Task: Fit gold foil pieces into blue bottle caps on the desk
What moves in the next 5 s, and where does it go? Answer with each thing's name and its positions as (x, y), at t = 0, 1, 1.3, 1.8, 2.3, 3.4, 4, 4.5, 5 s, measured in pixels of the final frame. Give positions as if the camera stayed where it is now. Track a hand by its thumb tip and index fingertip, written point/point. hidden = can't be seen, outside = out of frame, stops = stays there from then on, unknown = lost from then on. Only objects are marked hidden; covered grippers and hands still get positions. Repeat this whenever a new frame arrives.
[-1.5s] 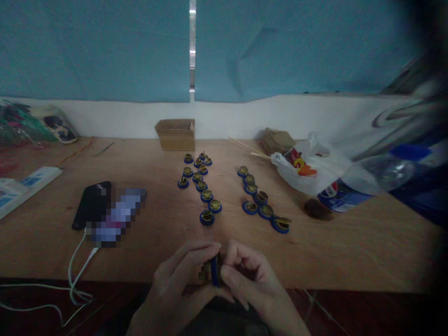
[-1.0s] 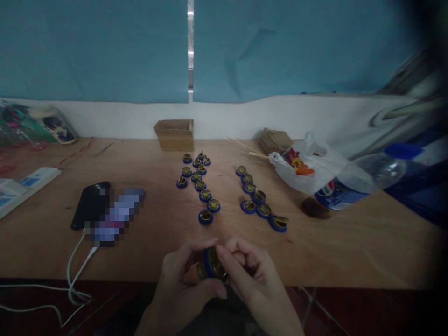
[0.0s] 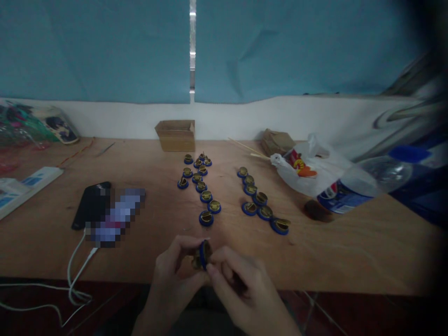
blue cap with gold insert: (203, 255) (181, 195) stops
blue cap with gold insert: (280, 226) (280, 226) (282, 225) (242, 239) (156, 252) (161, 242) (161, 244) (162, 243) (154, 243)
left hand: (207, 266)/(203, 249) (173, 225)/(174, 210) (180, 256)/(182, 242) (206, 268)/(197, 231) (167, 261)/(162, 242) (169, 249)/(166, 234) (170, 250)/(167, 235) (170, 250)/(166, 235) (164, 248)/(160, 235)
right hand: (210, 268)/(214, 285) (237, 246)/(228, 248) (283, 226)/(287, 221) (252, 241)/(252, 243) (190, 252)/(186, 255) (188, 228)/(192, 220) (187, 229)/(192, 221) (189, 229)/(179, 223) (186, 229)/(181, 226)

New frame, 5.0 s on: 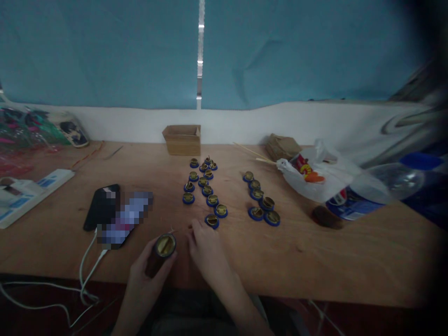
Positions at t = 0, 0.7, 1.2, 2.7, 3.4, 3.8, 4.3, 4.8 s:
blue cap with gold insert: (165, 246) (149, 253) (150, 259) (161, 264) (166, 260) (187, 226) (211, 202) (214, 206)
left hand: (173, 252)/(168, 238) (159, 257)/(153, 244) (161, 263)/(155, 249) (170, 269)/(163, 252) (174, 266)/(168, 247) (193, 233)/(190, 209) (217, 211)/(214, 191) (218, 221)/(219, 197)
right hand: (193, 233)/(188, 230) (188, 229)/(170, 224) (180, 230)/(169, 227) (172, 240)/(179, 223) (178, 243)/(183, 238) (205, 212)/(215, 223) (228, 194)/(226, 205) (224, 200)/(226, 210)

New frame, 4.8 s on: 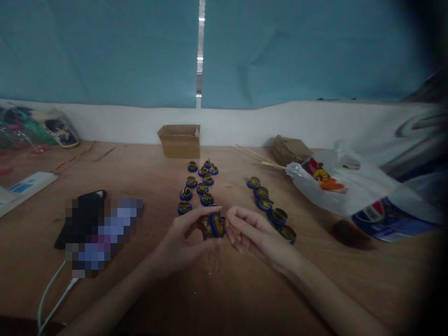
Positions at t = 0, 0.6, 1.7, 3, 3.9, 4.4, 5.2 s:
blue cap with gold insert: (214, 226) (214, 231) (217, 232) (212, 234) (177, 217) (185, 222) hidden
blue cap with gold insert: (287, 234) (287, 234) (287, 234) (287, 234) (287, 234) (287, 238) (287, 244)
left hand: (219, 242)/(221, 210) (220, 250)/(218, 220) (212, 244)/(217, 240) (215, 248)/(216, 225) (178, 222)/(182, 218) (186, 210)/(184, 200) (211, 237)/(214, 236)
right hand: (227, 215)/(230, 229) (222, 233)/(227, 239) (234, 242)/(221, 254) (218, 257)/(210, 244) (240, 215)/(234, 220) (245, 209)/(244, 220) (290, 233)/(293, 234)

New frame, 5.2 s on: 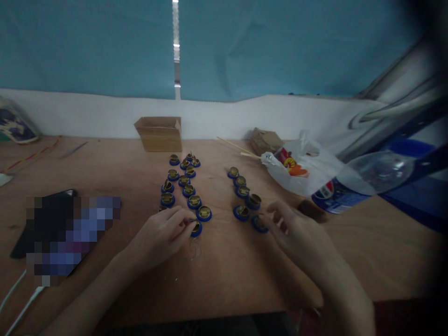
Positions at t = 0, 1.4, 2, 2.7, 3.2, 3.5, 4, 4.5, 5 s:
blue cap with gold insert: (260, 223) (183, 214) (181, 212) (184, 216) (185, 218) (188, 219) stops
left hand: (191, 224)/(194, 222) (196, 225)/(189, 203) (194, 224)/(188, 202) (197, 229)/(192, 205) (198, 230)/(194, 207) (200, 235)/(196, 206) (199, 235)/(195, 202) (201, 234)/(197, 209) (201, 236)/(198, 207)
right hand: (263, 213)/(265, 214) (192, 244)/(200, 241) (194, 244)/(197, 237) (197, 244)/(195, 246) (202, 244)/(207, 254) (212, 219)/(219, 229) (202, 209)/(207, 225) (201, 213)/(203, 222) (198, 222)/(203, 225)

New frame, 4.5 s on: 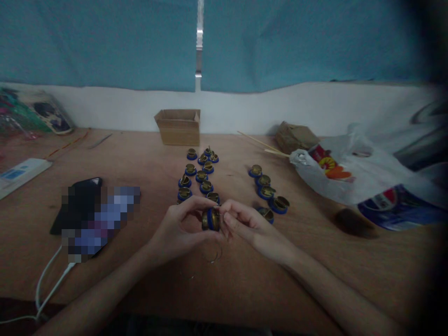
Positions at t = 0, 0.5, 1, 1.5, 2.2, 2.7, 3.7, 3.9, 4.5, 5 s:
blue cap with gold insert: (211, 219) (210, 221) (211, 225) (213, 230) (213, 229) (212, 225) (189, 233) (189, 230) (188, 223) (188, 222)
blue cap with gold insert: (265, 215) (265, 215) (265, 215) (265, 215) (265, 215) (265, 215) (265, 215) (265, 215) (250, 216) (236, 216)
left hand: (221, 237)/(218, 209) (221, 239)/(219, 207) (221, 244)/(225, 215) (220, 243)/(225, 225) (219, 241)/(225, 225) (221, 244)/(224, 213) (195, 244)/(196, 234) (195, 239)/(199, 230) (202, 221)/(204, 217) (214, 230)/(218, 207)
right hand: (224, 214)/(225, 224) (218, 224)/(224, 227) (225, 233)/(221, 236) (227, 236)/(220, 241) (228, 235)/(218, 240) (224, 225)/(234, 221) (231, 211)/(241, 221) (256, 190)/(263, 200) unknown

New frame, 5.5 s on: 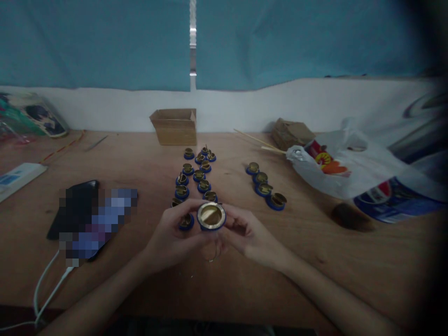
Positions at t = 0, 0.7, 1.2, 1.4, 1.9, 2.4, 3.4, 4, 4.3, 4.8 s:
blue cap with gold insert: (211, 217) (203, 211) (204, 211) (205, 211) (208, 221) (212, 234) (208, 217) (213, 221) (214, 223) (215, 224)
thin wire spring clip: hidden hidden hidden (217, 248) (231, 227) (233, 228) (236, 229) (235, 229) hidden hidden
left hand: (215, 233)/(215, 210) (208, 224)/(206, 203) (208, 224)/(206, 203) (209, 225)/(207, 204) (213, 245)/(217, 217) (213, 261)/(222, 230) (216, 234)/(214, 214) (217, 235)/(218, 215) (218, 241)/(220, 219) (218, 244)/(219, 220)
right hand: (210, 230)/(214, 229) (222, 255)/(219, 249) (221, 255)/(219, 250) (226, 253)/(224, 256) (234, 236)/(237, 222) (226, 245)/(227, 227) (231, 207)/(231, 213) (236, 207)/(233, 218) (227, 216)/(228, 222) (227, 215)/(227, 219)

